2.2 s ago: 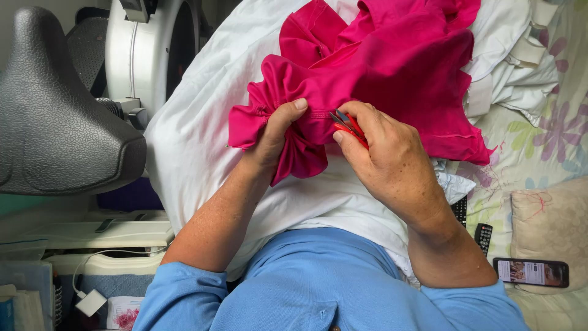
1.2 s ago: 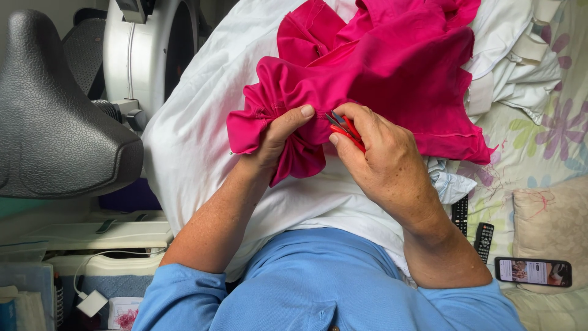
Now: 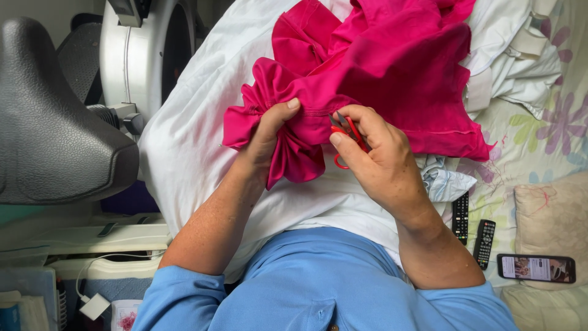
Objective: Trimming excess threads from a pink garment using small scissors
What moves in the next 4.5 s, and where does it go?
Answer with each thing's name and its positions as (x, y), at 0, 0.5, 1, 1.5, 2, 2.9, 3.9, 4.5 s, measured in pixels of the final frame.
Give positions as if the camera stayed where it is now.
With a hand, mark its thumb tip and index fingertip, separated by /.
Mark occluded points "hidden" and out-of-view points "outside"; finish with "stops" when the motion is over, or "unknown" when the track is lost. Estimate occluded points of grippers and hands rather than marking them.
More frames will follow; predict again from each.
left hand: (309, 106)/(313, 88) (307, 102)/(314, 90) (306, 99)/(316, 89) (305, 99)/(315, 89) (306, 102)/(314, 89) (309, 102)/(315, 88) (315, 113)/(316, 94) (320, 118)/(321, 99)
right hand: (333, 137)/(336, 115) (334, 133)/(335, 111) (335, 128)/(334, 111) (333, 129)/(332, 110) (332, 129)/(332, 111) (333, 127)/(334, 108) (338, 124)/(333, 108) (332, 130)/(333, 103)

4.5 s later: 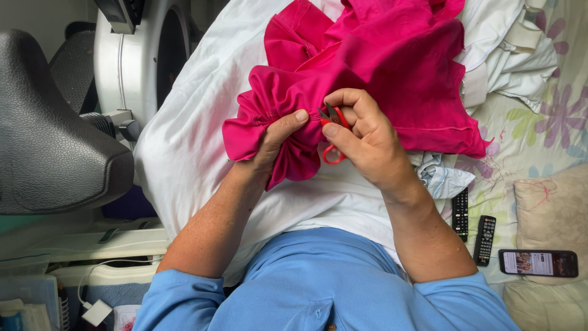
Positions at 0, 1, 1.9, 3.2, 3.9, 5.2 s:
pink garment: (354, 78) (356, 80) (359, 84) (361, 84) (363, 84) (376, 125)
small red thread scissors: (334, 125) (341, 133) (351, 134) (351, 133) (352, 144) (287, 78)
left hand: (314, 116)/(314, 97) (295, 107)/(308, 97) (288, 113)/(305, 101) (294, 118)/(307, 106) (304, 120)/(316, 108) (315, 136)/(317, 101)
right hand: (325, 127)/(326, 100) (328, 134)/(325, 101) (340, 136)/(334, 118) (341, 134)/(335, 117) (342, 130)/(335, 108) (297, 98)/(279, 78)

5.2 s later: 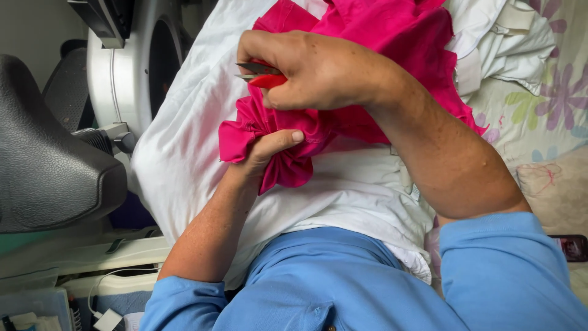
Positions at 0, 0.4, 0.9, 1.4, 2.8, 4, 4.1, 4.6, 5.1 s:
pink garment: (358, 115) (350, 112) (339, 114) (330, 71) (326, 77) (333, 79) (333, 79) (337, 80) (344, 81)
small red thread scissors: (264, 76) (261, 85) (241, 78) (356, 100) (330, 131) stops
left hand: (300, 132)/(299, 97) (292, 123)/(291, 93) (293, 121)/(294, 92) (290, 113)/(296, 93) (292, 107)/(293, 93) (297, 109)/(299, 95) (297, 110)/(298, 95) (296, 109)/(294, 94) (266, 121)/(264, 109)
right hand: (276, 95)/(256, 77) (265, 119)/(260, 82) (259, 90)/(234, 75) (335, 106)/(341, 84) (318, 139)/(323, 119) (322, 141)/(325, 116) stops

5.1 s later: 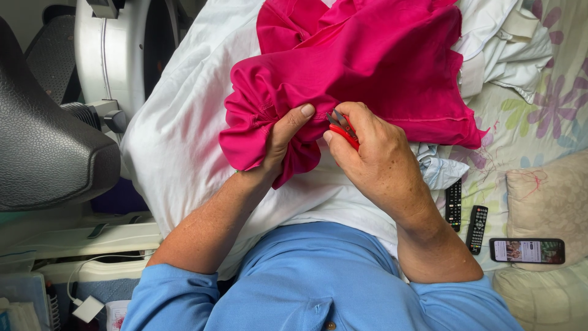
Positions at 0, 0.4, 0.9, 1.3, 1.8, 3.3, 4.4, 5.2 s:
pink garment: (351, 76) (351, 74) (352, 69) (330, 79) (327, 78) (356, 78) stops
small red thread scissors: (343, 131) (341, 130) (357, 128) (359, 90) (354, 72) (352, 131) stops
left hand: (266, 110)/(265, 97) (301, 100)/(295, 81) (303, 100)/(295, 77) (293, 95)/(304, 77) (317, 117)/(312, 84) (273, 115)/(271, 96) (278, 119)/(276, 102) (281, 120)/(277, 103)
right hand: (331, 136)/(337, 115) (326, 133)/(339, 110) (344, 122)/(353, 89) (338, 99)/(353, 79) (341, 85)/(346, 64) (340, 137)/(345, 123) stops

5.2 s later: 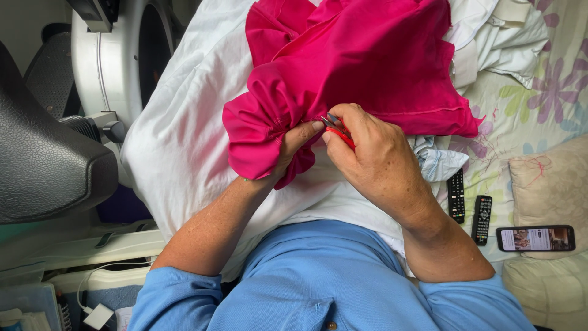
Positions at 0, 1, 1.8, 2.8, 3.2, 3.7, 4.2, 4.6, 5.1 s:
pink garment: (345, 74) (345, 73) (346, 71) (332, 69) (324, 63) (328, 68) (333, 73) (344, 79) (324, 82)
small red thread scissors: (338, 131) (340, 134) (340, 131) (328, 133) (340, 110) (369, 109) (452, 95) (417, 94) (369, 93)
left hand: (276, 120)/(272, 104) (279, 120)/(275, 105) (279, 121)/(274, 107) (322, 113)/(312, 92) (312, 108)/(300, 92) (307, 99)/(298, 81) (281, 102)/(288, 90) (293, 111)/(291, 88) (293, 120)/(288, 85)
right hand: (331, 135)/(336, 118) (331, 136)/(334, 120) (327, 134)/(332, 98) (303, 122)/(301, 106) (312, 101)/(315, 111) (337, 98)/(337, 102) (433, 58)/(437, 66) (522, 145)/(525, 154) (335, 79)/(327, 38)

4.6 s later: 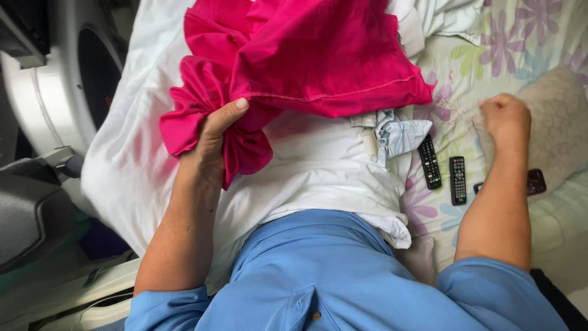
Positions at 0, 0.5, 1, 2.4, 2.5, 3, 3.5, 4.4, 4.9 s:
pink garment: (289, 64) (268, 69) (246, 70) (267, 56) (257, 51) (246, 60) (256, 59) (269, 29) (248, 57)
small red thread scissors: (358, 64) (311, 70) (242, 12) (291, 115) (268, 110) (283, 97) hidden hidden (291, 96)
left hand: (246, 103)/(241, 83) (246, 111)/(235, 79) (227, 111)/(227, 86) (245, 105)/(237, 79) (244, 104)/(234, 79) (250, 105)/(236, 78) (223, 109)/(227, 86) (229, 115)/(216, 87) (217, 109)/(217, 81)
right hand: (481, 101)/(485, 109) (277, 64)/(258, 25) (206, 26)/(216, 35) (259, 92)/(254, 90) (239, 86)/(236, 86) (261, 77)/(262, 82) (449, 112)/(448, 111) (159, 93)/(162, 94) (278, 104)/(271, 85)

